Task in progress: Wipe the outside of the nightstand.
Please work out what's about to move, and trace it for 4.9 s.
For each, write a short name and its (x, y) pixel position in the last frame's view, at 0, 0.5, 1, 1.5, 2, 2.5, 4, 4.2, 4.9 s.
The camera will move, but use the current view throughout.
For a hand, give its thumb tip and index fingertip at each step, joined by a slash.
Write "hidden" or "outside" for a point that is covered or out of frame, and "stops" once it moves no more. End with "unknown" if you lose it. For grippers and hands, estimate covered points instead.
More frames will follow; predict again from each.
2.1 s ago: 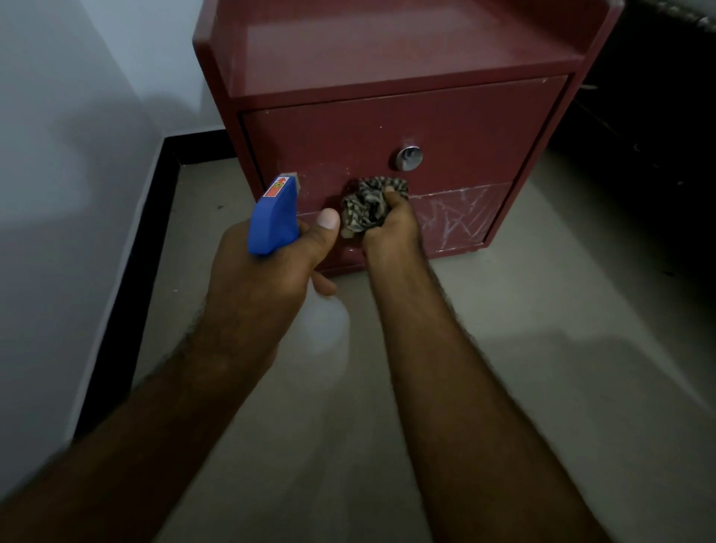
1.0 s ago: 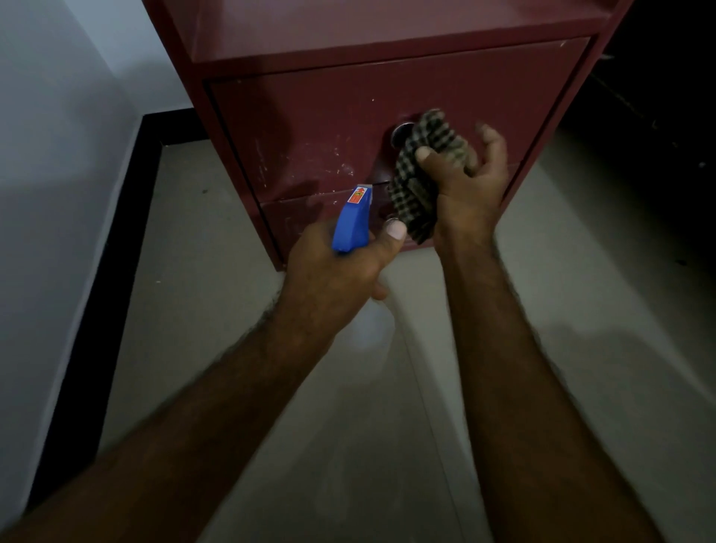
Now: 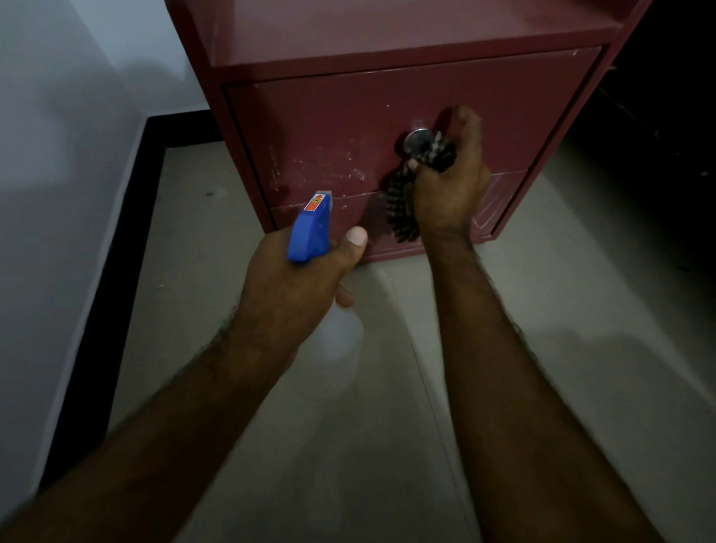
clear spray bottle with blue nozzle: (320, 297) (324, 297) (321, 298) (323, 300) (306, 301) (310, 301) (311, 301) (313, 299) (324, 298)
checkered cloth: (412, 179) (452, 144) (456, 124) (404, 141) (404, 169) (396, 138) (407, 200) (409, 174) (402, 238)
left hand: (357, 227)/(333, 261) (361, 229)/(333, 264) (359, 232)/(336, 265) (363, 230)/(337, 262) (341, 228)/(321, 258) (349, 232)/(328, 261) (349, 232)/(326, 262) (350, 231)/(331, 260) (360, 230)/(345, 262)
right hand: (424, 169)/(465, 118) (448, 138)/(511, 107) (451, 143)/(494, 86) (418, 170)/(411, 104) (403, 186)/(408, 167) (415, 164)/(405, 93) (420, 178)/(463, 147) (419, 163)/(460, 131) (414, 223)/(443, 214)

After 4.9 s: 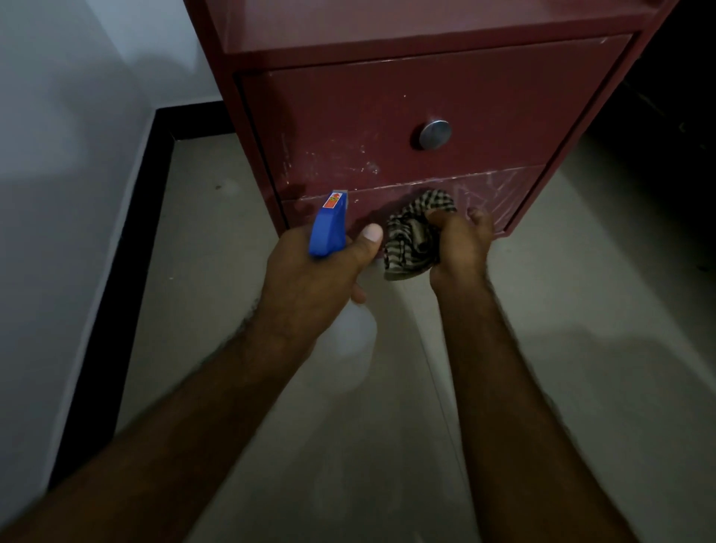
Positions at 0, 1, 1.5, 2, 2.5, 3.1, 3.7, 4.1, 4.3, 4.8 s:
clear spray bottle with blue nozzle: (337, 293) (279, 299) (272, 302) (252, 308) (242, 306) (225, 309) (225, 311) (231, 310) (235, 309) (226, 306)
checkered cloth: (414, 233) (360, 197) (352, 186) (342, 175) (333, 175) (305, 199) (294, 191) (291, 181) (289, 199) (276, 163)
left hand: (374, 224)/(358, 257) (309, 222)/(297, 242) (302, 224)/(288, 249) (288, 221)/(273, 249) (276, 222)/(261, 252) (258, 218)/(246, 247) (255, 217)/(244, 248) (261, 221)/(251, 248) (264, 222)/(254, 245) (254, 223)/(244, 250)
right hand: (427, 218)/(456, 208) (366, 186)/(401, 173) (356, 178)/(399, 147) (349, 169)/(385, 127) (335, 178)/(365, 133) (313, 202)/(335, 164) (294, 197)/(314, 161) (293, 192)/(314, 157) (293, 191)/(312, 153) (282, 162)/(308, 125)

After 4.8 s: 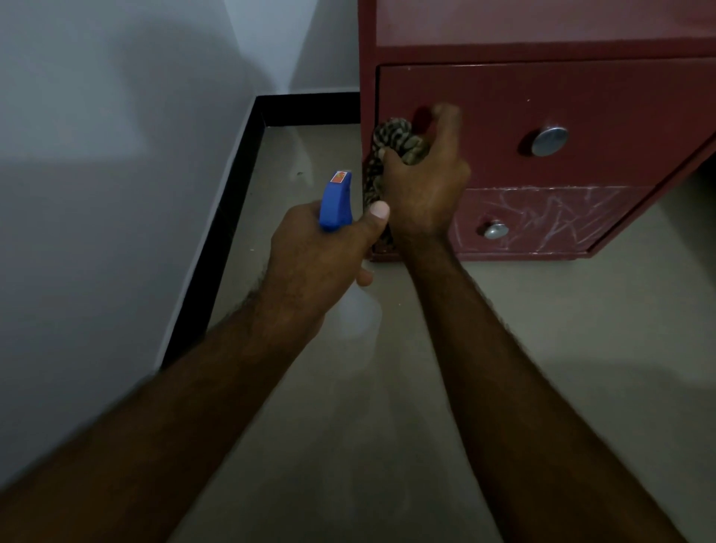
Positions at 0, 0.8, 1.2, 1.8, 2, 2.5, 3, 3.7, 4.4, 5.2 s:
clear spray bottle with blue nozzle: (341, 274) (338, 270) (331, 269) (344, 275) (339, 278) (345, 310) (358, 315) (313, 296) (317, 297) (324, 295)
checkered cloth: (388, 153) (388, 129) (399, 116) (406, 225) (429, 254) (458, 282) (499, 283) (372, 219) (371, 241) (371, 258)
left hand: (382, 203)/(364, 227) (379, 200)/(359, 229) (369, 201)/(346, 231) (385, 210)/(361, 240) (382, 222)/(358, 244) (397, 269)/(370, 281) (408, 291)/(374, 298) (358, 249)/(331, 255) (359, 246)/(341, 260) (366, 245)/(346, 261)
right hand: (394, 153)/(427, 121) (403, 115)/(441, 73) (412, 94)/(462, 64) (406, 206)/(437, 184) (434, 232)/(452, 232) (472, 267)/(462, 263) (513, 265)/(495, 259) (360, 222)/(405, 191) (364, 235)/(399, 225) (371, 252)/(397, 245)

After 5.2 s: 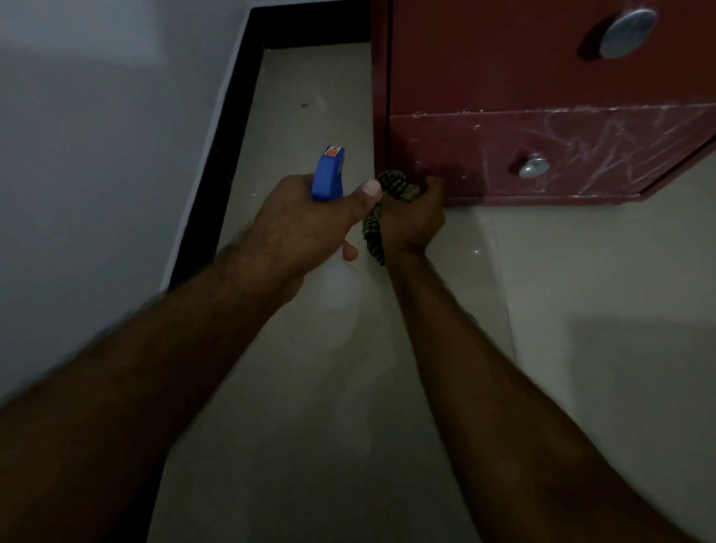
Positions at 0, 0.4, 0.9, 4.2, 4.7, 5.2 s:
clear spray bottle with blue nozzle: (327, 242) (334, 243) (339, 243) (390, 252) (390, 257) (384, 253)
checkered cloth: (385, 202) (395, 203) (395, 206) (495, 159) (515, 143) (465, 134)
left hand: (377, 179)/(353, 200) (385, 179)/(357, 201) (393, 177)/(362, 198) (451, 183)/(422, 199) (452, 186)/(423, 199) (442, 180)/(417, 191)
right hand: (385, 194)/(415, 186) (395, 192)/(428, 184) (396, 196)/(425, 191) (504, 162)/(478, 153) (517, 139)/(555, 133) (469, 134)/(505, 113)

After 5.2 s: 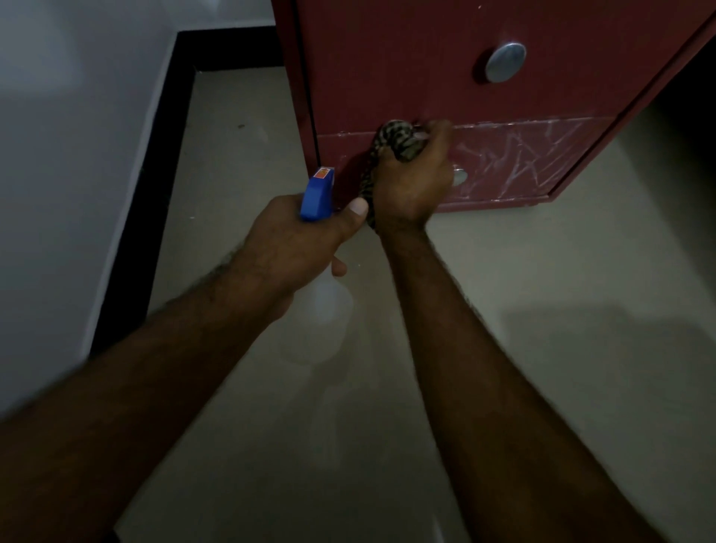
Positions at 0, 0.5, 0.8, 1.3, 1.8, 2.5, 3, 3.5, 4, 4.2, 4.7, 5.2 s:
clear spray bottle with blue nozzle: (318, 266) (312, 267) (302, 269) (295, 266) (296, 269) (300, 263) (339, 266) (380, 264) (393, 263) (405, 262) (422, 263) (445, 260)
checkered cloth: (388, 151) (367, 152) (386, 157) (367, 159) (348, 150) (347, 173) (436, 151) (474, 156) (476, 157) (515, 157) (541, 153) (569, 156)
left hand: (362, 195)/(344, 205) (359, 191)/(342, 206) (349, 185)/(332, 203) (343, 182)/(326, 204) (343, 186)/(325, 207) (351, 188)/(334, 210) (391, 190)/(367, 209) (437, 192)/(414, 208) (452, 197)/(419, 220) (463, 195)/(428, 223) (483, 197)/(456, 210) (504, 197)/(479, 210)
right hand: (392, 151)/(420, 131) (381, 152)/(412, 118) (404, 152)/(434, 115) (386, 151)/(413, 109) (367, 150)/(390, 114) (355, 172)/(380, 146) (441, 144)/(476, 126) (482, 140)/(518, 123) (488, 138)/(527, 118) (527, 144)/(565, 124) (547, 139)/(588, 121) (591, 144)/(634, 132)

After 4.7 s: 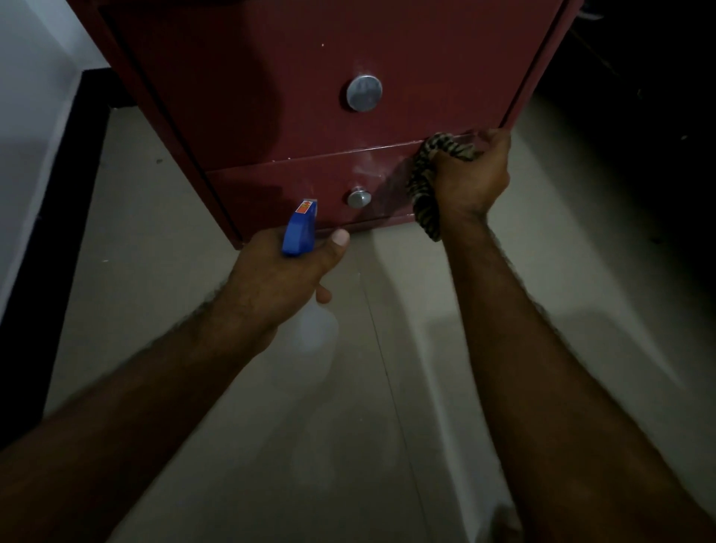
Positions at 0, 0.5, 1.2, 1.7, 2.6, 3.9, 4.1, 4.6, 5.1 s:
clear spray bottle with blue nozzle: (300, 297) (324, 291) (324, 292) (328, 292) (325, 289) (337, 289) stops
checkered cloth: (431, 171) (461, 171) (456, 201) (446, 219) (433, 208) (416, 186) (414, 209) (402, 200) (397, 191)
left hand: (347, 227)/(332, 239) (371, 223)/(356, 236) (373, 228)/(349, 236) (377, 228)/(349, 235) (372, 226)/(354, 234) (385, 227)/(369, 240) (384, 227)/(367, 236) (373, 232)/(356, 246) (378, 231)/(359, 250)
right hand: (433, 158)/(466, 139) (476, 159)/(510, 146) (472, 194)/(497, 185) (460, 208)/(484, 202) (448, 206)/(472, 203) (428, 174)/(456, 173) (425, 195)/(450, 193) (416, 184)/(441, 183) (411, 174)/(436, 175)

